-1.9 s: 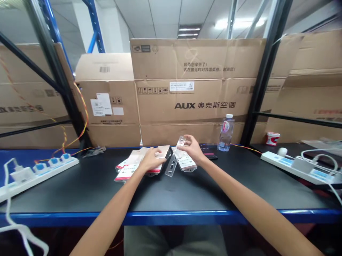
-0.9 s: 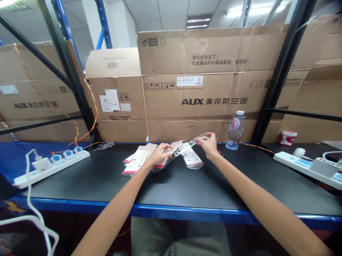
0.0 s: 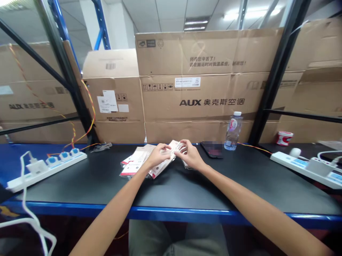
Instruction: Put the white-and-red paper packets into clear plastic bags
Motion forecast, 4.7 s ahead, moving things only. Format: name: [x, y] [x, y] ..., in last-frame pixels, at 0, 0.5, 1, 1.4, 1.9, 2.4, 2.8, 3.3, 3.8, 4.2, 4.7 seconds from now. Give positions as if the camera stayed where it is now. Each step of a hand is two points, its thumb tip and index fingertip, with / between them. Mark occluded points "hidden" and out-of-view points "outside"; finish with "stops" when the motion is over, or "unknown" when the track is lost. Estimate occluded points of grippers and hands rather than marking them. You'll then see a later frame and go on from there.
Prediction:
white-and-red paper packet: [164, 159] [168, 152] [170, 152] [169, 152] [169, 152] [170, 151] [172, 155] [172, 156] [174, 160] [174, 156] [167, 150]
left hand: [169, 157]/[171, 149] [166, 149]/[162, 143] [169, 147]/[169, 145] [168, 146]/[169, 145] [168, 146]/[168, 144] [169, 147]/[169, 145] [172, 151]/[172, 148] [171, 151]/[173, 147] [174, 156]/[177, 153] [175, 152]/[175, 152] [172, 153]/[170, 145]
right hand: [176, 154]/[180, 143] [182, 146]/[187, 137] [184, 147]/[187, 138] [183, 147]/[185, 136] [183, 147]/[186, 136] [183, 144]/[186, 131] [184, 142]/[184, 140] [184, 147]/[183, 144] [182, 148]/[182, 149] [178, 154]/[189, 134] [181, 145]/[186, 137]

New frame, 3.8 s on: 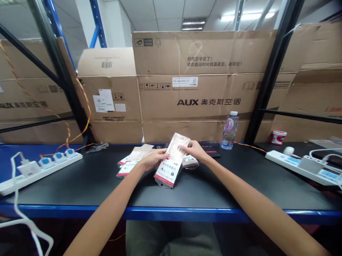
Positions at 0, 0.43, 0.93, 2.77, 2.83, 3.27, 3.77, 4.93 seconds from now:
white-and-red paper packet: [172, 160] [172, 156] [165, 149] hidden hidden [186, 154] stops
white-and-red paper packet: hidden hidden hidden hidden hidden [132, 162] [132, 162] [143, 157]
left hand: [172, 156]/[175, 153] [173, 152]/[173, 152] [169, 153]/[168, 145] [160, 159]/[163, 157] [160, 160]/[162, 157] [160, 159]/[161, 153] [165, 153]/[166, 149] [151, 148]/[148, 150]
right hand: [179, 147]/[180, 148] [176, 154]/[187, 134] [179, 145]/[183, 137] unknown

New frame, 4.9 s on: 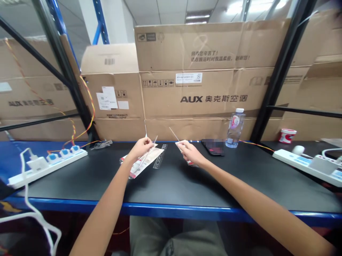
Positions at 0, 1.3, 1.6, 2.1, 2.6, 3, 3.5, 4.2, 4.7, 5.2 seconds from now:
clear plastic strip with holes: hidden [183, 138] [184, 138] [183, 141] [181, 157] [179, 154] hidden hidden hidden hidden
white-and-red paper packet: [145, 154] [171, 152] [172, 152] [167, 148] [157, 145] [170, 151] [173, 155] [171, 154] [169, 155] [168, 152]
left hand: [154, 146]/[151, 147] [176, 155]/[173, 147] [177, 156]/[175, 148] [170, 152]/[167, 145] [163, 148]/[157, 143] [174, 154]/[170, 148] [175, 153]/[174, 152] [171, 150]/[172, 151] [171, 149]/[171, 151] [169, 147]/[170, 148]

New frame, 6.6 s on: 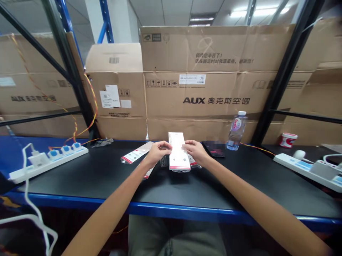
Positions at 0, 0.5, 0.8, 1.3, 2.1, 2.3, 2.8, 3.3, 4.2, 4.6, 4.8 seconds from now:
clear plastic strip with holes: [164, 161] [164, 161] [164, 161] [164, 161] [164, 161] [164, 161] [178, 167] [178, 160] [190, 168] [190, 165] [191, 164]
white-and-red paper packet: [178, 151] [191, 153] [190, 154] [191, 154] [195, 153] [195, 153] [195, 153] [195, 153] [195, 153] hidden hidden
white-and-red paper packet: [138, 152] [138, 152] [138, 152] [138, 152] [138, 152] [138, 152] [141, 151] [147, 145] [170, 154] [173, 146] [173, 147]
white-and-red paper packet: [149, 167] [149, 167] [149, 167] [149, 167] [150, 162] [153, 163] [139, 165] stops
left hand: [173, 152]/[172, 149] [170, 155]/[171, 151] [169, 158]/[170, 156] [167, 158]/[167, 156] [156, 156]/[152, 155] [159, 156]/[153, 156] [147, 153]/[143, 149] [147, 144]/[147, 145] [175, 157]/[175, 154] [174, 156]/[170, 145] [174, 154]/[170, 146]
right hand: [183, 147]/[186, 143] [192, 145]/[193, 142] [185, 155]/[189, 146] [186, 157]/[187, 148] [184, 157]/[185, 148] [173, 166]/[169, 155] [174, 167]/[174, 168] [181, 163]/[177, 161] [177, 156]/[175, 158] [178, 152]/[176, 152] [179, 151]/[177, 152]

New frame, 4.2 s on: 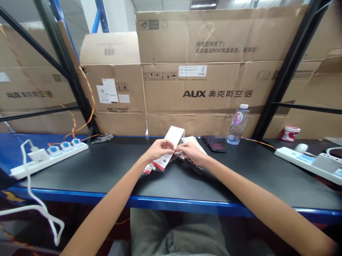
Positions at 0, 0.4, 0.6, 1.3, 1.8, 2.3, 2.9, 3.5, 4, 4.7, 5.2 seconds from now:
clear plastic strip with holes: [189, 162] [189, 160] [190, 159] [191, 158] [193, 159] [180, 153] [184, 150] [186, 153] [186, 153] [180, 149] hidden
white-and-red paper packet: [169, 148] [172, 141] [172, 142] [172, 142] [173, 145] [164, 141] [162, 141] [165, 142] [166, 143] [169, 149] [171, 150]
left hand: [174, 152]/[174, 149] [173, 151]/[170, 140] [173, 149]/[169, 141] [174, 155]/[170, 144] [172, 154]/[170, 144] [166, 146]/[162, 140] [165, 147]/[159, 139] [166, 149]/[162, 139] [166, 148]/[162, 141] [169, 147]/[169, 147] [170, 148]/[173, 149]
right hand: [177, 150]/[175, 153] [177, 147]/[176, 147] [179, 146]/[177, 147] [179, 141]/[179, 146] [181, 145]/[184, 151] [179, 154]/[177, 153] [182, 152]/[179, 148] [181, 152]/[178, 149] [180, 151]/[178, 148] [173, 154]/[172, 146] [173, 151]/[179, 150]

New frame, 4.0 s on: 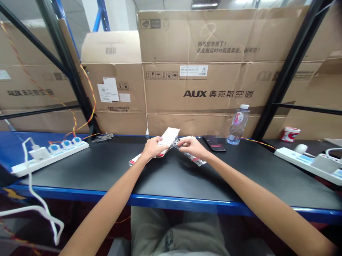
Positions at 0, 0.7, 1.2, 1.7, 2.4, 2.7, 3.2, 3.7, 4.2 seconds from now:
clear plastic strip with holes: [187, 152] [181, 148] hidden hidden hidden hidden hidden hidden hidden
white-and-red paper packet: [167, 142] [170, 148] [172, 149] [173, 148] [173, 145] [174, 146] [174, 143] [175, 155] [170, 141]
left hand: [167, 147]/[163, 140] [170, 146]/[170, 146] [171, 147]/[174, 148] [172, 147]/[174, 147] [171, 145]/[172, 144] [173, 146]/[174, 146] [173, 148]/[173, 143] [170, 155]/[170, 145] [167, 140]/[162, 138]
right hand: [181, 150]/[178, 147] [174, 153]/[172, 145] [174, 150]/[180, 149] [171, 152]/[176, 148] [175, 149]/[176, 146] [180, 146]/[176, 146] [180, 146]/[175, 142] [186, 146]/[179, 139] [177, 145]/[177, 139]

